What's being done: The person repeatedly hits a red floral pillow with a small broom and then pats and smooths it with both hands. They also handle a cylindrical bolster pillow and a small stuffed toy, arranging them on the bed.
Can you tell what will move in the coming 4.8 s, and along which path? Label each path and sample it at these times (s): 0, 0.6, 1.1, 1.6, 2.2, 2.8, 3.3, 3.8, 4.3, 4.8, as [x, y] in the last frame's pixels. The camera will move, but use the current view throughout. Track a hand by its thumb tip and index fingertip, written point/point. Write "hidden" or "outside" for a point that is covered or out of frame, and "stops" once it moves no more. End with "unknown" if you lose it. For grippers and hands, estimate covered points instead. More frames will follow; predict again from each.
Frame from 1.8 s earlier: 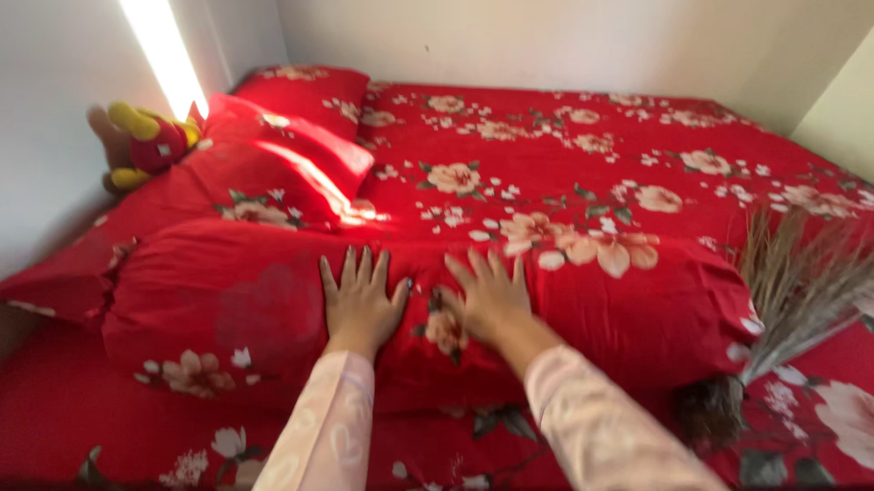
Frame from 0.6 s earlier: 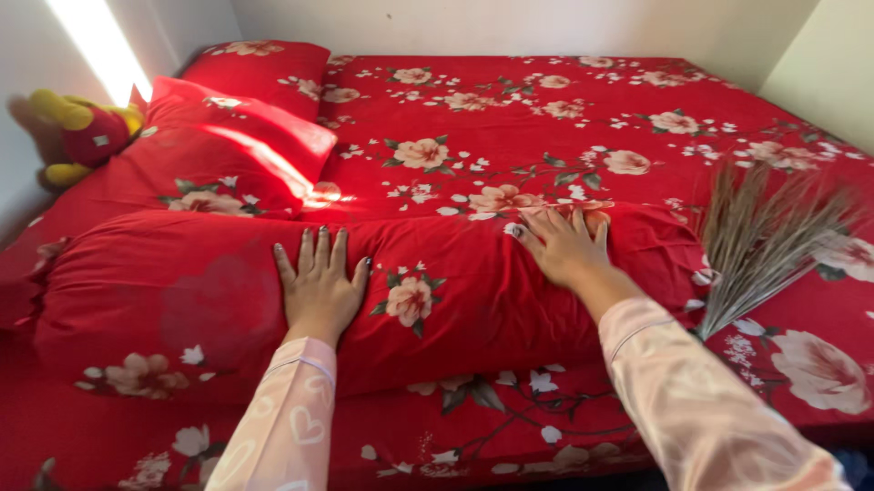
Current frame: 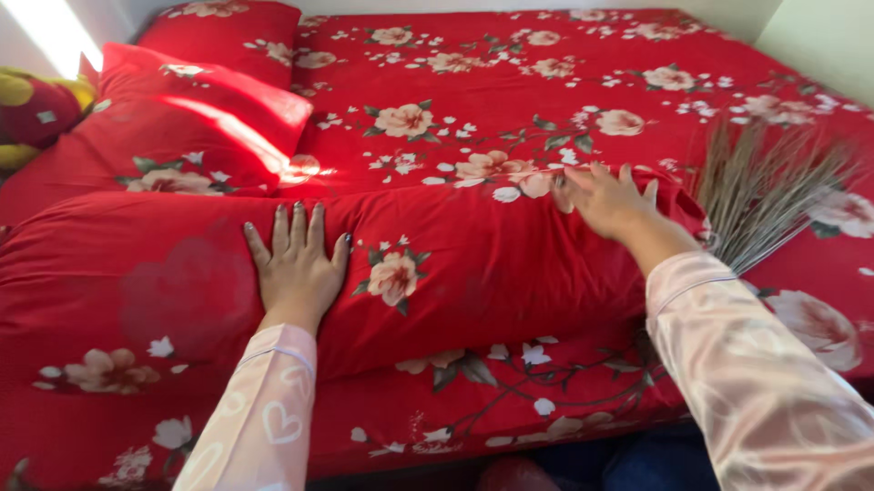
red floral cylindrical bolster pillow: [369, 280] [373, 273] [375, 276] [384, 274] [385, 253] [389, 255] [408, 278] [396, 270] [369, 274] [380, 270]
left hand: [344, 236]/[314, 198] [350, 232]/[321, 196] [350, 234]/[320, 199] [354, 234]/[324, 199] [353, 217]/[321, 174] [243, 220]/[192, 183] [245, 230]/[195, 192] [324, 239]/[286, 195] [319, 245]/[289, 205] [323, 227]/[299, 188]
right hand: [565, 191]/[569, 169] [566, 160]/[576, 139] [451, 221]/[461, 188] [391, 253]/[399, 207] [376, 252]/[379, 205] [377, 245]/[381, 199] [378, 251]/[381, 203] [369, 249]/[375, 198] [483, 180]/[495, 128] [486, 213]/[486, 176]

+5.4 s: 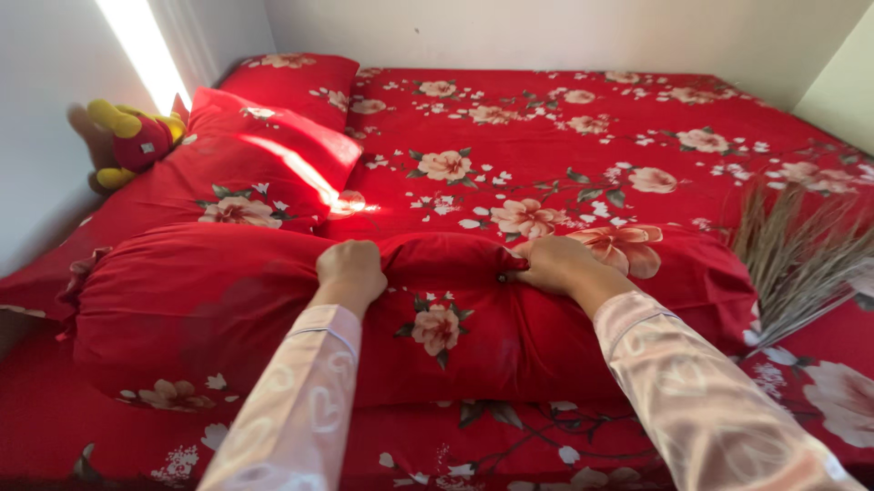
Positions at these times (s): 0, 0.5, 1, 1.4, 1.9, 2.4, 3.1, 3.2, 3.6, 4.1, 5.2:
red floral cylindrical bolster pillow: [421, 316] [431, 187] [422, 302] [425, 307] [416, 315] [422, 309] [431, 316] [432, 306] stops
left hand: [367, 268]/[364, 259] [358, 202]/[347, 203] [426, 166]/[406, 129] [431, 279]/[401, 238] [430, 284]/[402, 246] [429, 281]/[403, 243] [435, 288]/[405, 245] [437, 286]/[405, 241] [314, 265]/[266, 213] [343, 211]/[296, 160] [392, 207]/[356, 158]
right hand: [505, 277]/[514, 268] [569, 169]/[615, 179] [537, 111]/[543, 104] [445, 275]/[450, 239] [507, 235]/[511, 195] [607, 166]/[626, 124] [444, 295]/[448, 257] [446, 296]/[447, 262] [450, 288]/[451, 252] stops

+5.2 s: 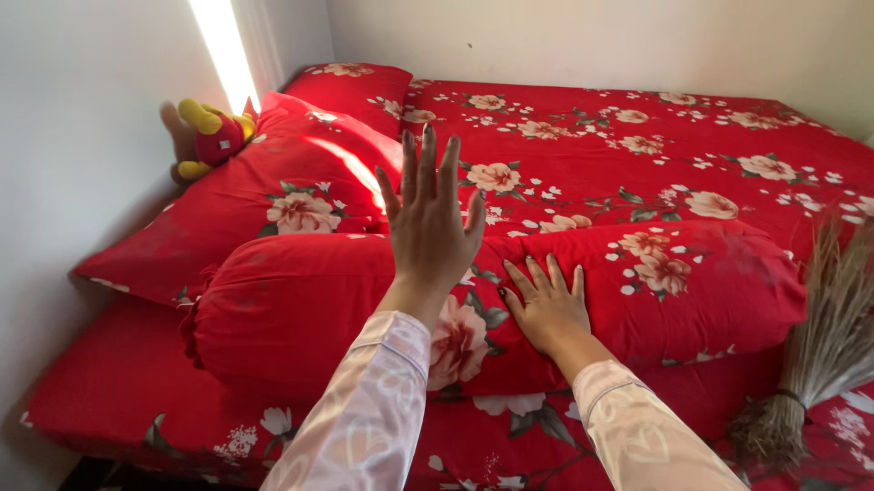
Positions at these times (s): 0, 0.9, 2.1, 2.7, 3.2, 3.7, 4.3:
red floral cylindrical bolster pillow: [498, 311] [497, 313] [501, 312] [502, 311] [488, 309] [479, 310] [474, 310]
left hand: [467, 212]/[439, 164] [413, 251]/[389, 221] [390, 200]/[348, 156] [400, 182]/[363, 127] [447, 223]/[430, 165] [459, 291]/[441, 252] [460, 287]/[441, 247]
right hand: [504, 293]/[509, 259] [502, 293]/[508, 259] [501, 292]/[506, 257] [501, 294]/[505, 258] [496, 292]/[501, 257] [495, 238]/[509, 208] [530, 249]/[537, 234]

